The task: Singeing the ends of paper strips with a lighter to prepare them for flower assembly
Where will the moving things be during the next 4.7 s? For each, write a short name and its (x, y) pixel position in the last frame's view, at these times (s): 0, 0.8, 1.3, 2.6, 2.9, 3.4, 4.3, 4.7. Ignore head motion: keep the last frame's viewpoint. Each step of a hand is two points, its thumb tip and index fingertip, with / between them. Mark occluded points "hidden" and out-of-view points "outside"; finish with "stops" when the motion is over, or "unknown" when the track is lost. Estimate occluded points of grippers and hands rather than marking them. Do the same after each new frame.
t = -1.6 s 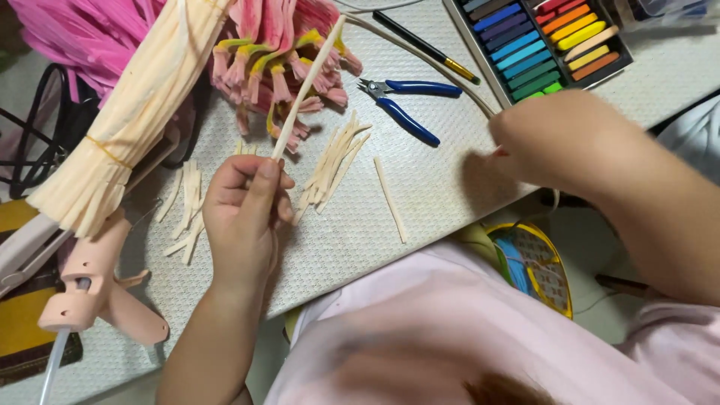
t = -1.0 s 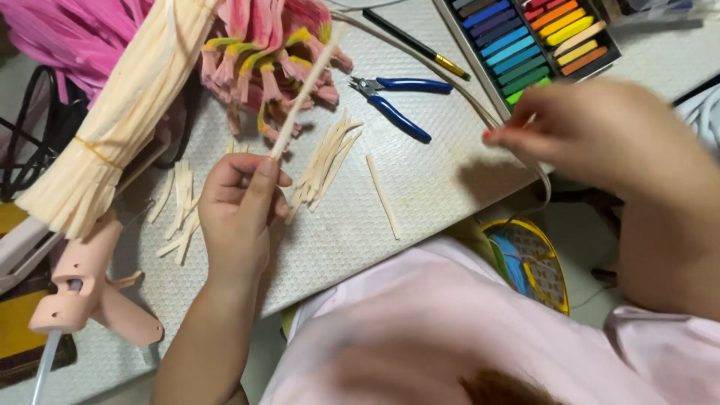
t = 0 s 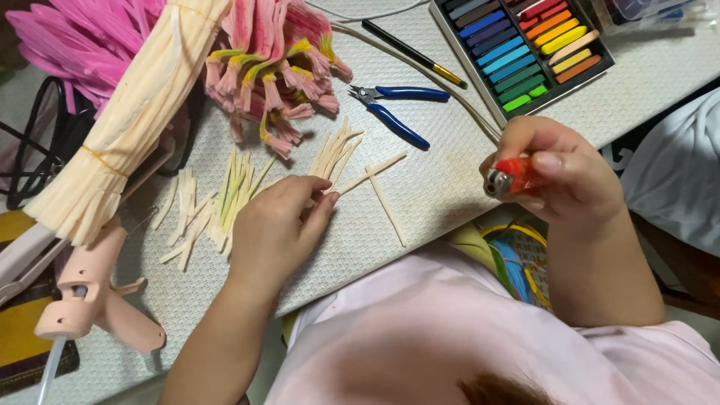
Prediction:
red-orange lighter: (514, 178) (505, 204) (499, 219) hidden (523, 225) (477, 103) (472, 107) (474, 110)
right hand: (539, 162)/(508, 171) (529, 206)/(495, 195) (525, 229)/(496, 214) outside/(556, 404) (552, 216)/(503, 227) (528, 73)/(449, 109) (523, 80)/(449, 106) (508, 85)/(457, 113)

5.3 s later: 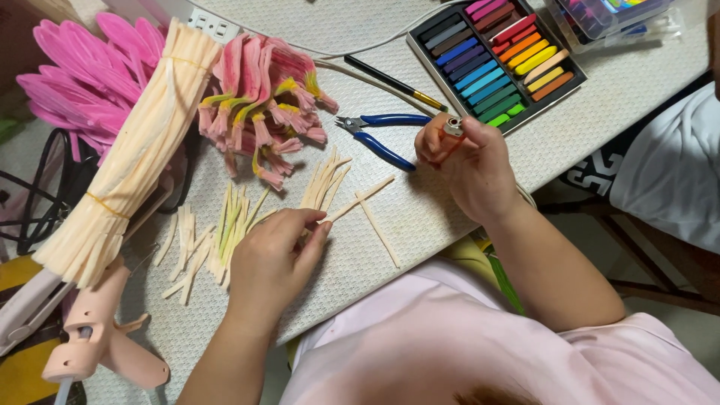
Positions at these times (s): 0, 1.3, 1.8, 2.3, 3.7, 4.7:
red-orange lighter: (448, 136) (396, 202) (436, 189) (403, 178) (390, 173) (410, 152)
left hand: (325, 228)/(321, 220) (336, 248)/(335, 222) (322, 239)/(322, 223) (302, 226)/(298, 216) (286, 219)/(268, 213) (294, 214)/(283, 206)
right hand: (481, 116)/(438, 146) (374, 209)/(381, 193) (383, 207)/(392, 205) (387, 188)/(382, 174) (396, 151)/(375, 188) (430, 137)/(405, 147)

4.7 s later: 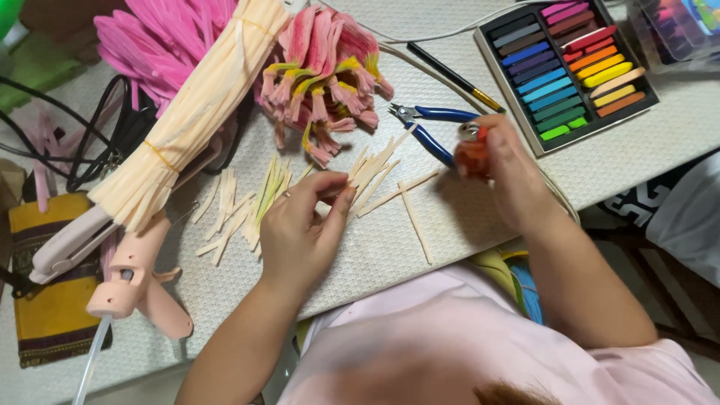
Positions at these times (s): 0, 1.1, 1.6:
red-orange lighter: (472, 150) (505, 177) (522, 169)
cream paper strip: (381, 154) (393, 173) (392, 176)
left hand: (350, 194)/(341, 183) (362, 199)/(364, 191) (362, 200)/(364, 192)
right hand: (499, 137)/(466, 144) (500, 178)/(529, 179) (521, 173)/(544, 175)

